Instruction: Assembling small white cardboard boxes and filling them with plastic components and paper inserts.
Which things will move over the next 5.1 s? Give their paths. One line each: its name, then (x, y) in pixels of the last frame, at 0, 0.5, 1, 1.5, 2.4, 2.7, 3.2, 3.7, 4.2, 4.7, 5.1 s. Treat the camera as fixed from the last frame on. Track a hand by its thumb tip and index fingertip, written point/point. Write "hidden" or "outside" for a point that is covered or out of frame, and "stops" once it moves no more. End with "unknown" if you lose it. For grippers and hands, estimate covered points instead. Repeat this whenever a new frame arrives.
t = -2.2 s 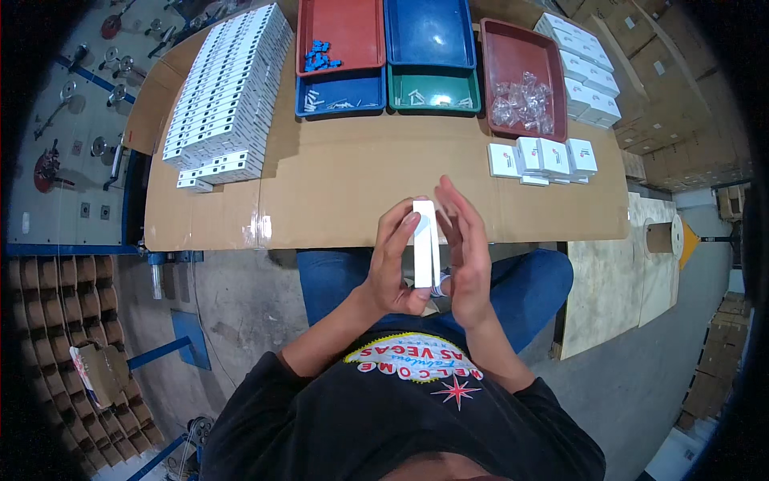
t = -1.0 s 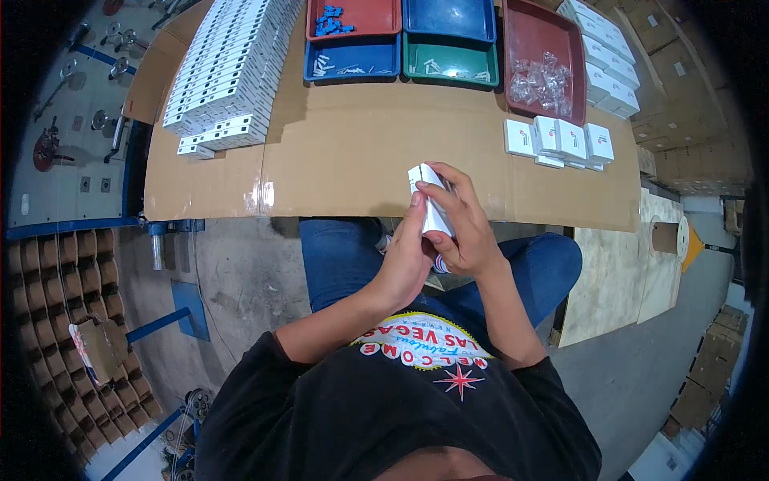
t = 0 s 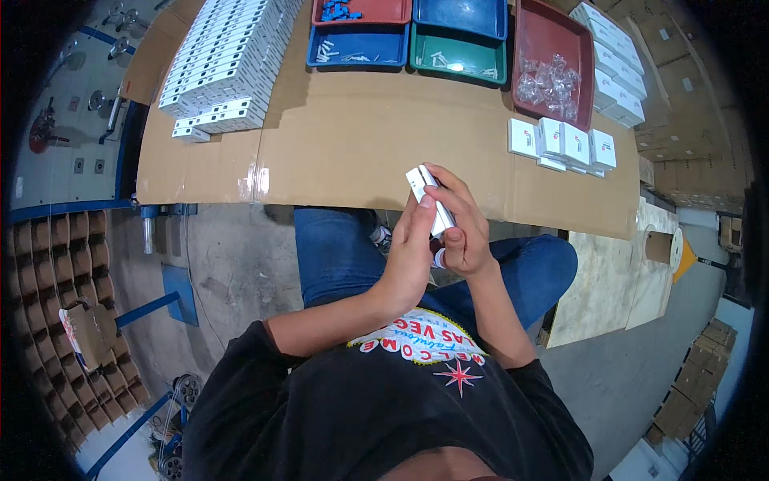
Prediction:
white plastic box base: (424, 201) (425, 206) (419, 208) (439, 223) (450, 221) (451, 234) (448, 233) (452, 225) (440, 231) (422, 240) (384, 198)
white square box lid: (439, 198) (440, 202) (435, 202) (456, 221) (464, 226) (474, 234) (457, 229) (469, 222) (456, 229) (472, 238) (450, 203)
left hand: (420, 196)/(437, 182) (427, 203)/(436, 181) (426, 208)/(411, 156) (443, 229)/(447, 198) (458, 274)/(424, 165) (458, 285)/(428, 180) (447, 257)/(444, 200) (450, 263)/(433, 180) (444, 283)/(423, 178) (439, 281)/(409, 172) (405, 214)/(369, 157)
right hand: (448, 229)/(429, 185) (462, 234)/(431, 188) (427, 263)/(439, 170) (458, 276)/(440, 193) (457, 275)/(446, 189) (481, 289)/(449, 203) (452, 228)/(443, 177) (467, 245)/(452, 183) (435, 279)/(430, 212) (499, 243)/(470, 189) (447, 200)/(469, 172)

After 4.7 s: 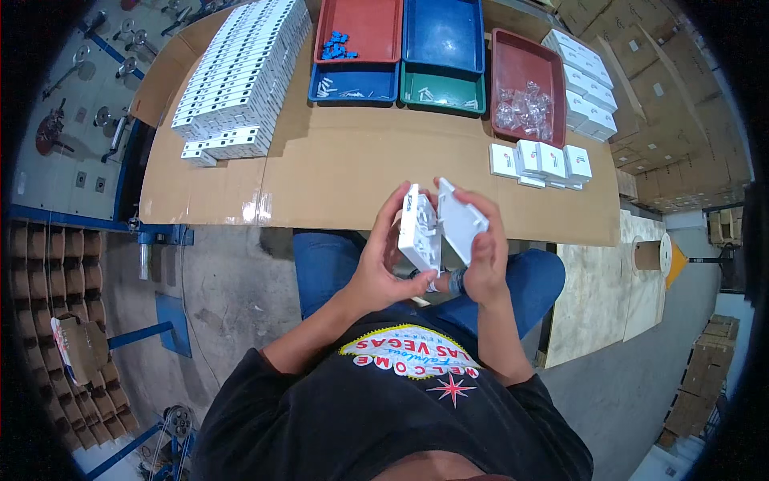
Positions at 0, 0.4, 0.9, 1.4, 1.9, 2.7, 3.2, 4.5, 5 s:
white plastic box base: (419, 232) (381, 215) (380, 196) (376, 185) stops
white square box lid: (460, 221) (440, 221) (429, 193) (433, 189) stops
small clear plastic bag: hidden hidden hidden hidden hidden (542, 121) (545, 115) (436, 205) (437, 209)
left hand: (435, 279)/(404, 186) (400, 233)/(366, 182) (390, 212)/(362, 167) (389, 207)/(361, 167) (386, 210)/(356, 173) (381, 215)/(356, 181) (376, 207)/(353, 176) (434, 212)/(428, 203) (430, 205)/(431, 206)
right hand: (485, 234)/(457, 194) (437, 218)/(456, 193) (432, 207)/(444, 179) (437, 208)/(440, 189) (493, 171)/(491, 163) (541, 126)/(545, 126) (550, 118)/(550, 119) (440, 205)/(435, 203) (442, 204)/(438, 205)

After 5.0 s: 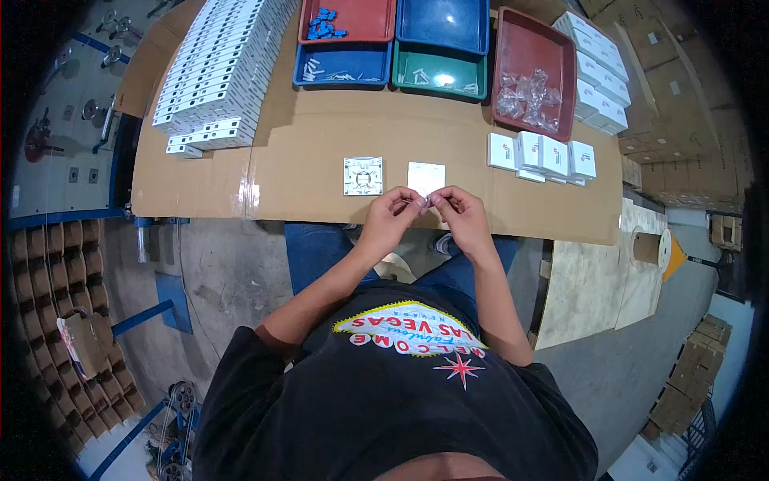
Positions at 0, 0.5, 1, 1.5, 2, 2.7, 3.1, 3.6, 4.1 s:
small clear plastic bag: (427, 204) (424, 199) (421, 198) (424, 199) (425, 202) (414, 206) (401, 198) (383, 193) (330, 165)
left hand: (419, 201)/(421, 201) (415, 201)/(412, 184) (415, 202)/(415, 185) (421, 207)/(420, 195) (424, 215)/(429, 181) (423, 220)/(417, 190) (411, 206)/(408, 189) (393, 202)/(387, 180) (338, 171)/(327, 154)
right hand: (432, 200)/(428, 199) (426, 199)/(432, 190) (422, 198)/(425, 193) (430, 199)/(428, 190) (429, 201)/(429, 195) (425, 204)/(418, 192) (417, 194)/(409, 187) (395, 188)/(397, 173) (346, 77)/(343, 76)

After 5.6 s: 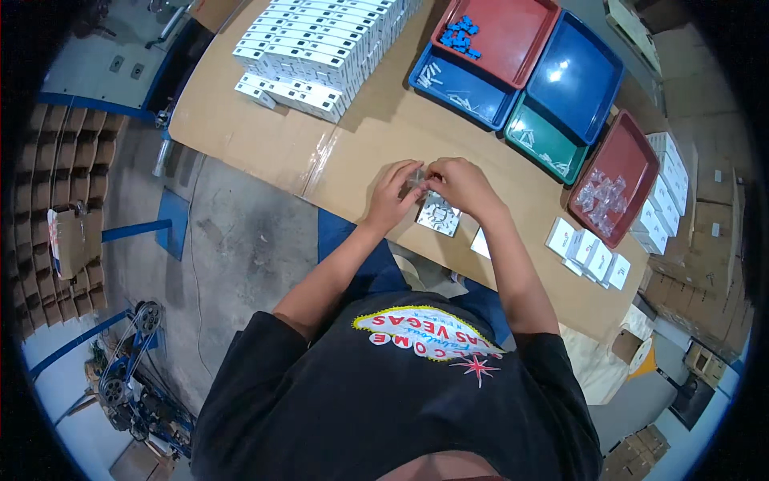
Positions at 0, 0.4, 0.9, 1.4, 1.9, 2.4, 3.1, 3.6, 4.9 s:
small white plastic piece: hidden hidden (527, 134) (476, 153) (426, 175) hidden hidden hidden hidden
small metal screw: hidden hidden hidden hidden hidden hidden (486, 109) (430, 166) hidden
left hand: (422, 188)/(420, 164) (413, 182)/(408, 160) (411, 182)/(405, 162) (417, 182)/(410, 161) (417, 184)/(413, 161) (416, 185)/(408, 166) (418, 190)/(410, 172) (421, 186)/(413, 165) (412, 185)/(405, 166)
right hand: (431, 184)/(433, 178) (519, 152)/(519, 150) (526, 137)/(528, 136) (480, 154)/(483, 150) (432, 174)/(434, 170) (493, 114)/(489, 109) (492, 113)/(491, 111) (432, 169)/(435, 163) (524, 141)/(525, 135)

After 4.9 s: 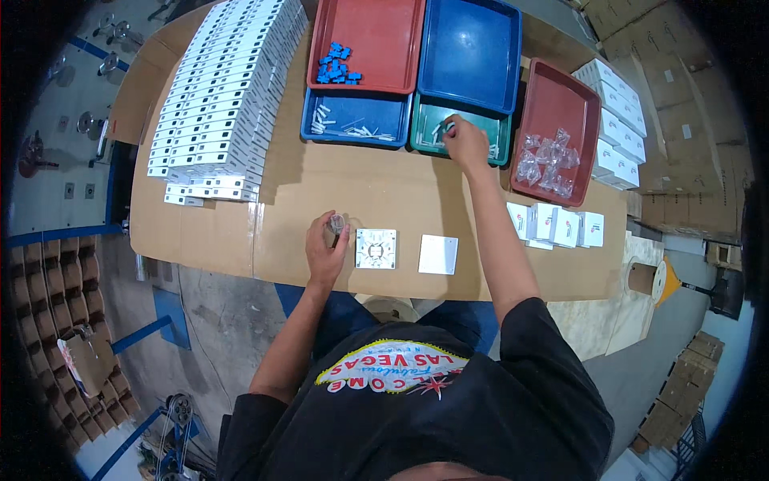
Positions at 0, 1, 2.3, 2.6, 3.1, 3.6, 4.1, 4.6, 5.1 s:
small clear plastic bag: (338, 224) (345, 219) (334, 230) (343, 222) (357, 229) (364, 241) (394, 250) (414, 260) (424, 259)
small white plastic piece: (442, 130) (356, 212) hidden hidden hidden hidden hidden hidden hidden
small white plastic piece: hidden hidden (448, 140) (428, 166) (363, 220) hidden hidden hidden hidden
left hand: (347, 228)/(334, 213) (353, 225)/(338, 208) (344, 233)/(331, 219) (352, 226)/(337, 210) (365, 238)/(351, 216) (377, 241)/(362, 214) (398, 251)/(388, 216) (402, 252)/(405, 240) (409, 258)/(411, 242)
right hand: (448, 136)/(447, 129) (361, 210)/(362, 206) (456, 144)/(452, 138) (433, 171)/(429, 162) (372, 229)/(363, 215) (375, 231)/(371, 216) (404, 246)/(396, 229) (433, 258)/(431, 243) (434, 259)/(433, 251)

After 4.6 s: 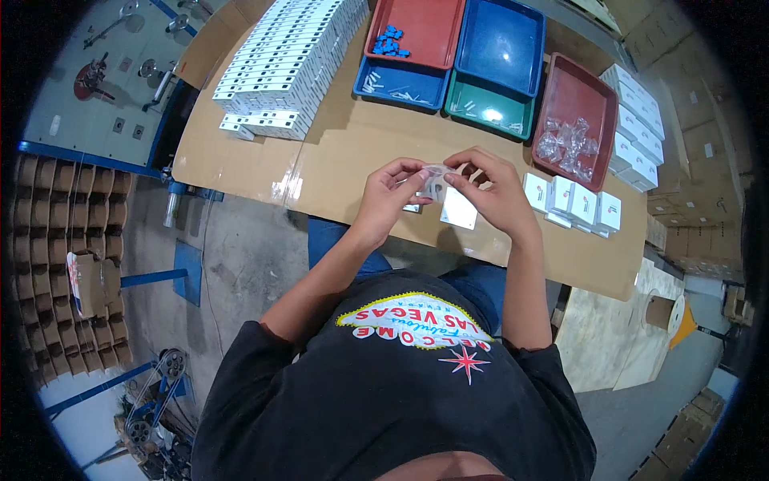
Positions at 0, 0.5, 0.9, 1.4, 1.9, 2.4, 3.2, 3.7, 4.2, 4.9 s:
white plastic box base: (412, 202) (412, 202) (412, 202) (412, 202) (412, 202) (412, 202) (412, 202) (412, 202) (412, 202) (403, 187)
small clear plastic bag: (434, 180) (442, 181) (437, 179) (428, 176) (430, 173) (435, 176) (405, 194) stops
left hand: (424, 173)/(428, 168) (429, 176)/(433, 166) (423, 175)/(428, 164) (418, 171)/(424, 163) (423, 167)/(425, 162) (430, 171)/(430, 166) (385, 200)/(382, 181) (402, 201)/(401, 196) (404, 197)/(401, 195) (404, 197)/(394, 173)
right hand: (451, 175)/(450, 164) (451, 182)/(451, 176) (450, 179)/(450, 174) (438, 174)/(438, 170) (439, 172)/(441, 168) (438, 174)/(440, 170) (419, 191)/(413, 187) (421, 199)/(417, 196) (419, 196)/(419, 192) (421, 204)/(420, 196)

